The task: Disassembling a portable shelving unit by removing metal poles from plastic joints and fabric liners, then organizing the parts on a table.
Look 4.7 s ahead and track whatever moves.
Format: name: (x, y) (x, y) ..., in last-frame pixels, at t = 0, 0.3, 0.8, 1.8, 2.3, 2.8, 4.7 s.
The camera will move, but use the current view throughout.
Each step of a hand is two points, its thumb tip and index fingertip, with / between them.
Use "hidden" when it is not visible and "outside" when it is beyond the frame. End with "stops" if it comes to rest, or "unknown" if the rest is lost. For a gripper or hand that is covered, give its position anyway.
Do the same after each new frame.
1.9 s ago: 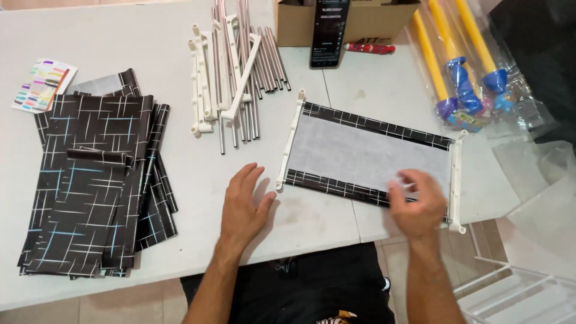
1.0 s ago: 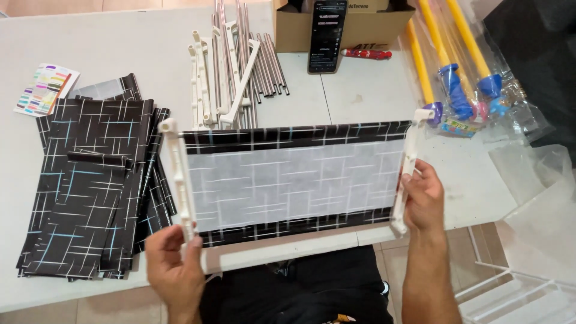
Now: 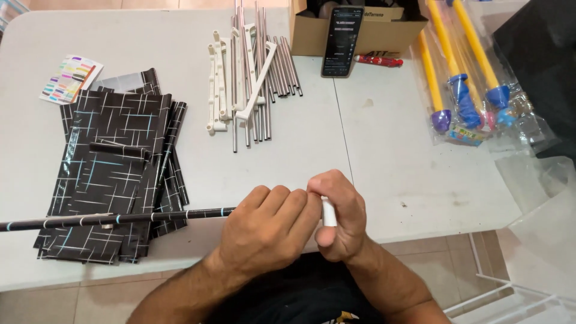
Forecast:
black patterned fabric liner: (144, 218) (139, 261) (152, 252) (178, 182) (218, 182) (217, 183) (197, 242)
white plastic side bracket: (328, 214) (345, 237) (367, 284) (328, 194) (325, 190) (325, 188) (340, 218)
white plastic side bracket: (63, 221) (108, 277) (37, 246) (16, 180) (105, 178) (95, 177) (29, 252)
left hand: (314, 216)/(306, 207) (317, 226)/(310, 237) (360, 274)/(316, 275) (318, 250)/(305, 264) unknown
right hand: (325, 238)/(316, 182) (336, 255)/(330, 210) (334, 302)/(360, 269) (315, 172)/(328, 132) (315, 179)/(334, 138) (316, 179)/(335, 131) (324, 239)/(345, 191)

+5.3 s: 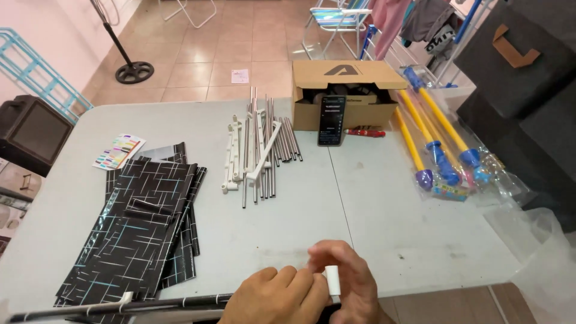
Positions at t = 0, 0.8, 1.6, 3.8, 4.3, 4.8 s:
black patterned fabric liner: (162, 307) hidden (255, 316) (222, 272) (240, 266) (277, 250)
white plastic side bracket: (333, 283) (316, 292) (340, 221) hidden hidden hidden
white plastic side bracket: (126, 298) hidden hidden (122, 296) (135, 294) (161, 275)
long metal pole: hidden hidden hidden (215, 251) (234, 245) (270, 224)
left hand: (304, 273)/(301, 301) (284, 294)/(283, 310) (242, 303)/(215, 318) unknown
right hand: outside/(333, 250) (299, 314)/(308, 287) (364, 183)/(355, 196) (308, 262)/(305, 265) (322, 256)/(318, 253) (361, 239)/(358, 228)

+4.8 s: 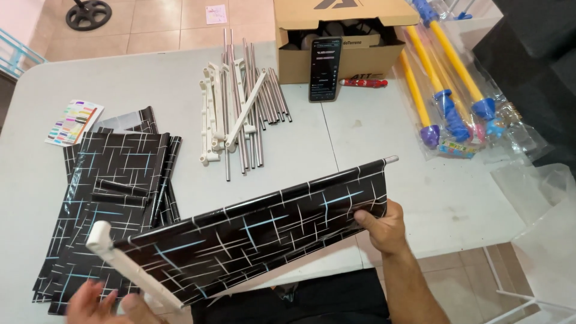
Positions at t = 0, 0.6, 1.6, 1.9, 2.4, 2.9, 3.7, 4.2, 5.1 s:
black patterned fabric liner: (265, 230) (298, 208) (318, 214) stops
white plastic side bracket: (135, 273) (107, 236) (205, 211) (261, 186) (250, 189) (226, 186) (194, 190) (158, 197) (135, 215)
long metal pole: hidden (193, 291) (339, 235) (376, 239) (353, 230) (359, 219) (335, 218) (326, 212) (308, 222)
long metal pole: (256, 202) (195, 177) (304, 136) (384, 136) (346, 126) (314, 101) (317, 104) (266, 91) (240, 104)
left hand: (126, 283)/(87, 282) (117, 263)/(128, 249) (214, 232)/(226, 226) (268, 232)/(276, 224) (257, 236)/(254, 250) (235, 227)/(250, 243) (214, 244)/(230, 251) (192, 251)/(215, 256) (173, 264)/(196, 266)
right hand: (357, 213)/(354, 200) (370, 180)/(371, 175) (303, 259)/(308, 247) (282, 248)/(298, 252) (273, 249)/(299, 248) (259, 253)/(288, 242) (262, 241)/(284, 241) (246, 250)/(267, 238) (256, 245)/(271, 238)

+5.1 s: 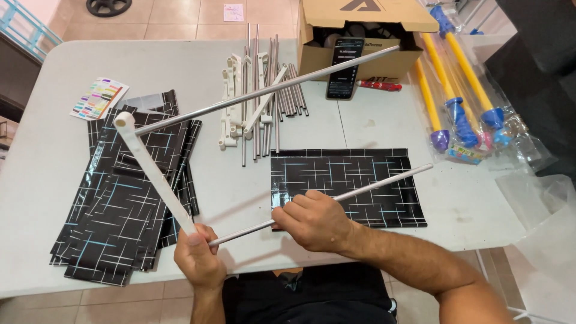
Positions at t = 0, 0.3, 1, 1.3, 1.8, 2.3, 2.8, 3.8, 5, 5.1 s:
white plastic side bracket: (160, 184) (182, 180) (120, 184) (93, 216) (112, 226) (216, 195) (258, 203) (254, 204) stops
long metal pole: (324, 204) (332, 209) (370, 190) (313, 186) (258, 104) (276, 95) stops
long metal pole: (267, 90) (320, 101) (186, 77) (128, 87) (192, 93) (312, 143) (364, 176) (362, 180) stops
left hand: (193, 234)/(211, 240) (211, 234)/(224, 240) (171, 228)/(189, 229) (147, 250)/(171, 245) (160, 265)/(183, 262) (222, 242)/(231, 257) (251, 247)/(256, 260) (247, 248)/(250, 262) stops
right hand: (272, 223)/(286, 218) (287, 224)/(311, 224) (340, 188)/(345, 187) (310, 199)/(305, 196) (267, 138)/(247, 126) (327, 176)/(333, 162) (338, 175)/(339, 170) (335, 177)/(335, 175) stops

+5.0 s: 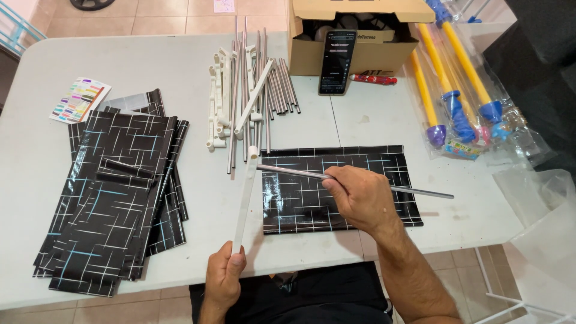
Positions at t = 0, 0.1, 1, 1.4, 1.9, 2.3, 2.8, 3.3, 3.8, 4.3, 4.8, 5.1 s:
white plastic side bracket: (244, 207) (244, 207) (245, 207) (244, 207) (244, 207) (246, 227) (251, 233) (255, 235) (253, 239) (275, 264) (239, 265) (245, 262)
long metal pole: (355, 182) (355, 182) (355, 182) (355, 182) (355, 182) (355, 190) (349, 198) (347, 192) (350, 196) (390, 204) (337, 168) (245, 113)
left hand: (238, 253)/(242, 266) (238, 253)/(243, 265) (238, 253)/(242, 266) (238, 253)/(241, 267) (238, 253)/(242, 266) (244, 244)/(251, 224) (257, 194)/(255, 175) (255, 179)/(264, 180) (257, 186)/(263, 179) (278, 197)/(282, 198) (231, 199)/(241, 197) (237, 202)/(246, 199)
right hand: (325, 181)/(326, 177) (325, 180)/(327, 176) (325, 180)/(327, 179) (324, 181)/(326, 179) (325, 181)/(326, 178) (318, 188)/(332, 200) (313, 187)/(317, 202) (305, 192)/(315, 200) (314, 192)/(324, 205) (311, 210)/(323, 207) (311, 211)/(307, 203) (249, 149)/(239, 147)

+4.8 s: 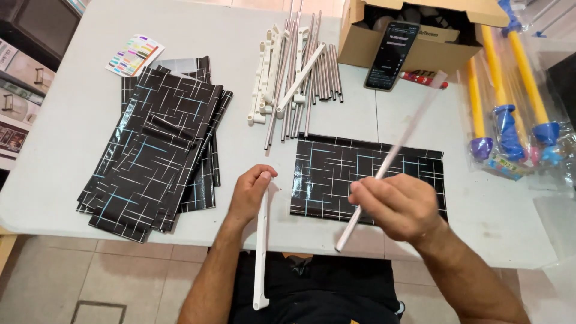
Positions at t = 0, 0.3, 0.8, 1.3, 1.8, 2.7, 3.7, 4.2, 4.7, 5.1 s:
black patterned fabric liner: (364, 176) (364, 176) (364, 176) (364, 176) (364, 176) (364, 176) (360, 177) (358, 179) (372, 191) (379, 197)
white plastic side bracket: (262, 241) (267, 240) (265, 239) (240, 185) (225, 90) (245, 85) stops
long metal pole: (389, 162) (298, 94) (307, 79) hidden hidden hidden hidden hidden hidden hidden
stack of black patterned fabric liners: (153, 151) (153, 151) (153, 151) (153, 151) (153, 151) (157, 149) (185, 142) (340, 184) (351, 189) (320, 156)
left hand: (267, 176)/(276, 176) (271, 180)/(279, 179) (262, 178)/(272, 177) (174, 157)/(178, 149) (207, 129)/(194, 136) (190, 164)/(185, 166) (199, 171)/(197, 172) (352, 231)/(348, 214) (311, 208)/(299, 183) (277, 186)/(278, 174)
right hand: (355, 200)/(351, 191) (296, 130)/(285, 127) (305, 137)/(299, 122) (331, 200)/(333, 191) (327, 200)/(330, 192) (326, 201)/(328, 194) (349, 234)/(350, 229) (372, 193)/(379, 183) (394, 182)/(396, 179) (391, 193)/(398, 178)

